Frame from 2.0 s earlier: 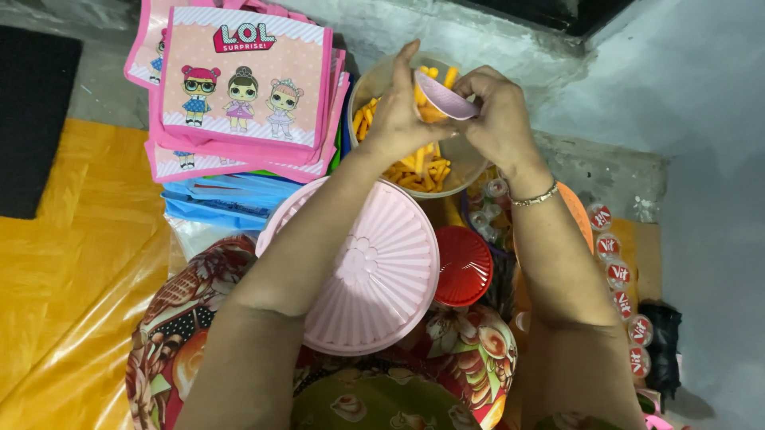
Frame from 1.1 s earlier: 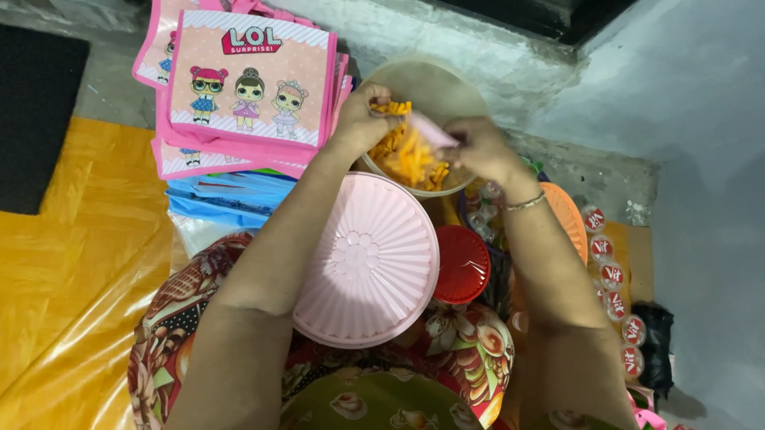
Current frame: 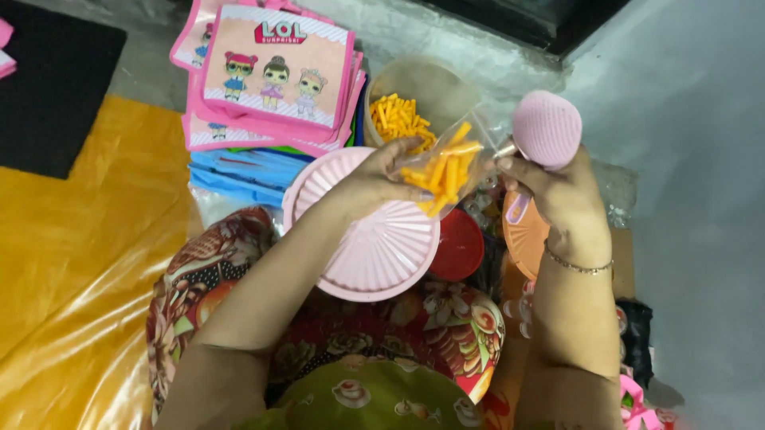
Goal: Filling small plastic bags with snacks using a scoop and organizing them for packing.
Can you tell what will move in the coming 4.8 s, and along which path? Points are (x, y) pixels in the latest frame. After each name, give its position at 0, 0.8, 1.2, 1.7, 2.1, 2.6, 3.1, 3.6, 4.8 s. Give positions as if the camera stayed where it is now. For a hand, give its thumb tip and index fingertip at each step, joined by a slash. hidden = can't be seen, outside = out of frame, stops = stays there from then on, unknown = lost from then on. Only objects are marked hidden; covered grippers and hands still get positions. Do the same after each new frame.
pink plastic scoop: (544, 137) (478, 250) (464, 271) (434, 266) (431, 263) (416, 278) (449, 275) (465, 276) (404, 293)
small clear bag of orange snack sticks: (447, 167) (406, 261) (402, 265) (379, 264) (372, 285) (370, 299) (397, 278) (401, 274) (366, 312)
left hand: (429, 200)/(422, 141) (392, 290)/(402, 245) (393, 296)/(398, 265) (394, 281)/(369, 264) (380, 288)/(396, 242) (394, 293)/(403, 251) (394, 278)/(403, 271) (390, 310)/(412, 260) (378, 260)/(409, 256)
right hand: (499, 158)/(501, 152) (441, 261)/(451, 250) (433, 268)/(445, 263) (412, 250)/(413, 241) (411, 248)/(403, 244) (398, 268)/(399, 265) (415, 263)/(428, 256) (435, 264)/(445, 262) (377, 284)/(378, 279)

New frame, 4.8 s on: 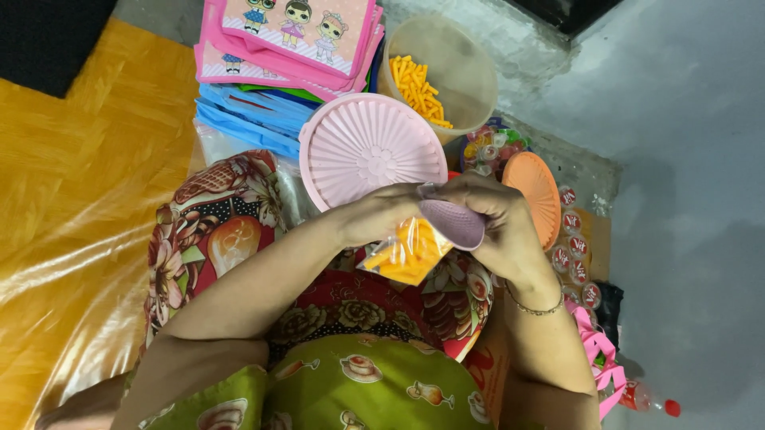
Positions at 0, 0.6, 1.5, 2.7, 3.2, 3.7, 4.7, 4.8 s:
pink plastic scoop: (457, 226) (450, 228) (499, 210) (490, 98) (451, 83) (430, 105) (428, 88) (436, 82)
small clear bag of orange snack sticks: (408, 246) (414, 254) (425, 228) (398, 150) (394, 129) (399, 133) (401, 129) (402, 126)
left hand: (419, 200)/(448, 201) (426, 206)/(450, 192) (438, 196)/(459, 197) (418, 178)/(395, 119) (411, 154)/(391, 95) (411, 157)/(397, 104) (416, 153)/(397, 96) (416, 151)/(399, 92)
right hand: (431, 215)/(432, 210) (426, 222)/(444, 226) (471, 212)/(485, 214) (490, 109)/(495, 122) (462, 86)/(464, 82) (444, 100)/(436, 102) (444, 91)/(437, 85) (449, 83)/(445, 77)

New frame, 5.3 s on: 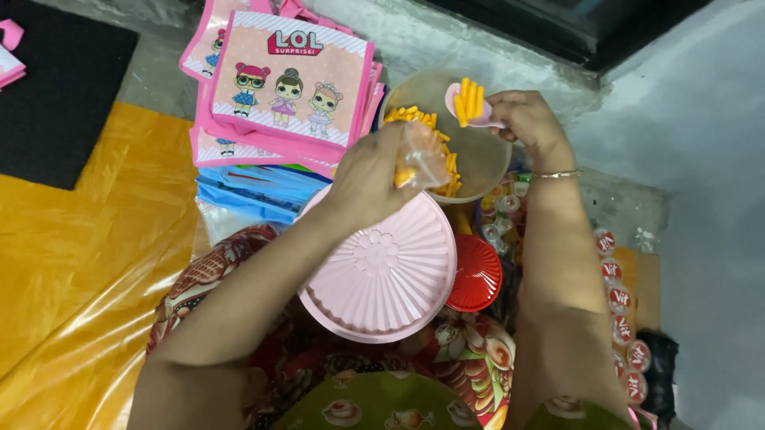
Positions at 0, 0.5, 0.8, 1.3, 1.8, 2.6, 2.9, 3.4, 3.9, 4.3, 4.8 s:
pink plastic scoop: (475, 111) (506, 102) (496, 106) (506, 87) (533, 61) (458, 240) (458, 261) (494, 237) (479, 245) (451, 243) (440, 242)
small clear bag of orange snack sticks: (417, 159) (469, 114) (469, 114) (476, 109) (475, 94) (413, 242) (407, 254) (414, 242) (413, 257) (410, 263) (404, 272)
left hand: (421, 182)/(405, 133) (463, 135)/(454, 89) (465, 135)/(458, 88) (473, 130)/(462, 76) (483, 118)/(454, 59) (420, 268)/(425, 222) (413, 280)/(422, 222) (420, 275)/(420, 222) (419, 274)/(419, 232) (412, 271)/(415, 235) (400, 251)/(412, 250)
right hand: (492, 116)/(484, 106) (529, 103)/(518, 92) (517, 106)/(506, 96) (529, 90)/(525, 78) (506, 106)/(535, 63) (457, 239)/(459, 225) (445, 263)/(453, 238) (498, 258)/(498, 253) (450, 273)/(484, 245) (434, 264)/(444, 259) (435, 258)/(443, 247)

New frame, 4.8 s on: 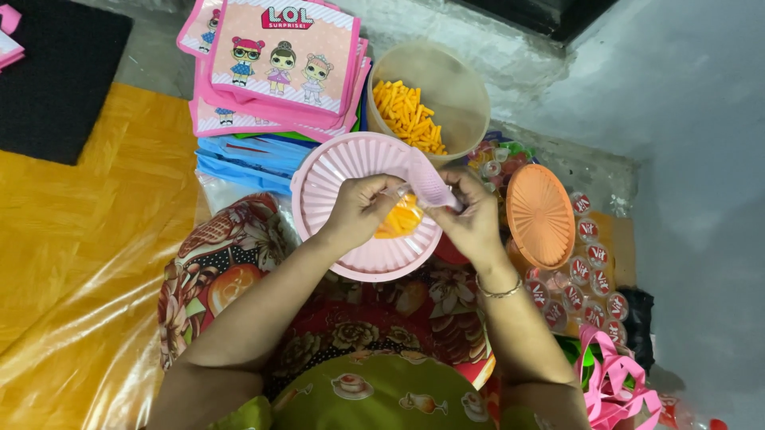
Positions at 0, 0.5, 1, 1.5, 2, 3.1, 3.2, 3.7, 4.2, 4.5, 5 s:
pink plastic scoop: (432, 184) (455, 176) (481, 175) (511, 201) (506, 161) (432, 135) (435, 135) (423, 125) (472, 128) (421, 146) (382, 146)
small clear bag of orange snack sticks: (399, 214) (409, 221) (412, 217) (396, 217) (374, 210) (355, 216) (355, 216) (364, 223) (362, 215) (377, 224) (369, 221)
orange ribbed round lid: (541, 216) (541, 216) (541, 216) (554, 212) (534, 137) (426, 93) (426, 93) (427, 94) (429, 93) (427, 91) (439, 103)
left hand: (395, 195)/(406, 194) (411, 204)/(410, 187) (416, 198)/(415, 188) (401, 187)/(396, 181) (376, 185)/(369, 181) (362, 196)/(359, 189) (364, 196)/(360, 190) (375, 204)/(373, 196) (369, 195)/(365, 183) (383, 205)/(379, 195) (375, 202)/(372, 195)
right hand: (427, 199)/(434, 188) (431, 198)/(438, 194) (449, 190)/(459, 183) (507, 217)/(527, 218) (515, 175)/(518, 174) (435, 155)/(445, 146) (436, 155)/(448, 145) (436, 144)/(444, 129) (471, 150)/(485, 135) (433, 159)/(438, 140) (413, 153)/(413, 139)

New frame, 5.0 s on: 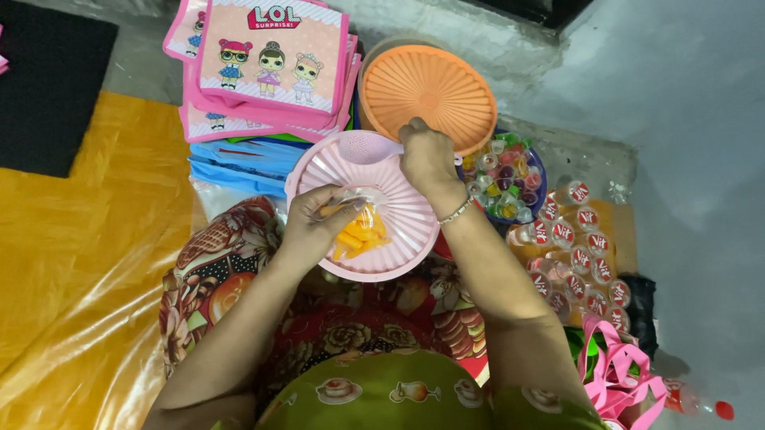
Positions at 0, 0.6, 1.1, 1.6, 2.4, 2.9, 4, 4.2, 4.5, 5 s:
pink plastic scoop: (373, 148) (390, 144) (385, 145) (477, 219) (418, 227) stops
small clear bag of orange snack sticks: (360, 228) (359, 235) (362, 237) (373, 244) (373, 290) (376, 284) (371, 301) (371, 296) (369, 294) (370, 288)
orange ribbed round lid: (429, 102) (425, 92) (421, 92) (403, 92) stops
left hand: (366, 208)/(362, 201) (366, 215)/(365, 206) (369, 219)/(366, 210) (376, 221)/(376, 210) (387, 258)/(389, 224) (373, 263)/(379, 258) (369, 282)/(359, 300) (368, 283)/(369, 290) (373, 277)/(369, 287) (375, 279)/(377, 270)
right hand: (406, 153)/(404, 139) (416, 155)/(414, 142) (411, 155)/(401, 138) (485, 239)/(495, 229) (458, 234)/(445, 233) (424, 263)/(419, 266) (393, 282)/(402, 283) (393, 280)/(401, 281) (384, 279)/(392, 279) (397, 270)/(401, 274)

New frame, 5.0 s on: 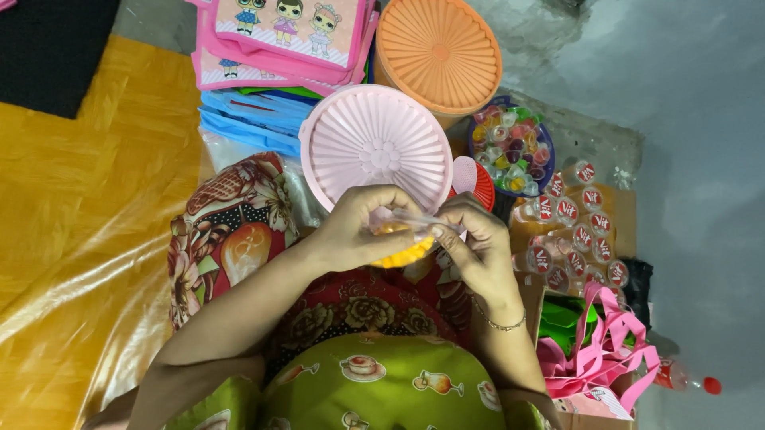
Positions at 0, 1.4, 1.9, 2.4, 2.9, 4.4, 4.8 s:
small clear bag of orange snack sticks: (404, 242) (405, 228) (411, 234) (401, 206) (415, 157) (429, 51) (429, 51)
pink ribbed round lid: (377, 155) (377, 155) (377, 155) (377, 155) (377, 155) (384, 162) (395, 144)
left hand: (411, 234)/(414, 224) (407, 208)/(406, 203) (405, 183)/(403, 191) (387, 159)/(373, 155) (385, 133)/(376, 136) (321, 136)/(313, 127) (334, 103)/(326, 99)
right hand: (431, 227)/(435, 232) (443, 212)/(449, 224) (465, 193)/(457, 208) (429, 222)/(426, 201) (447, 169)/(441, 161) (445, 177)/(455, 163) (459, 168)/(465, 161)

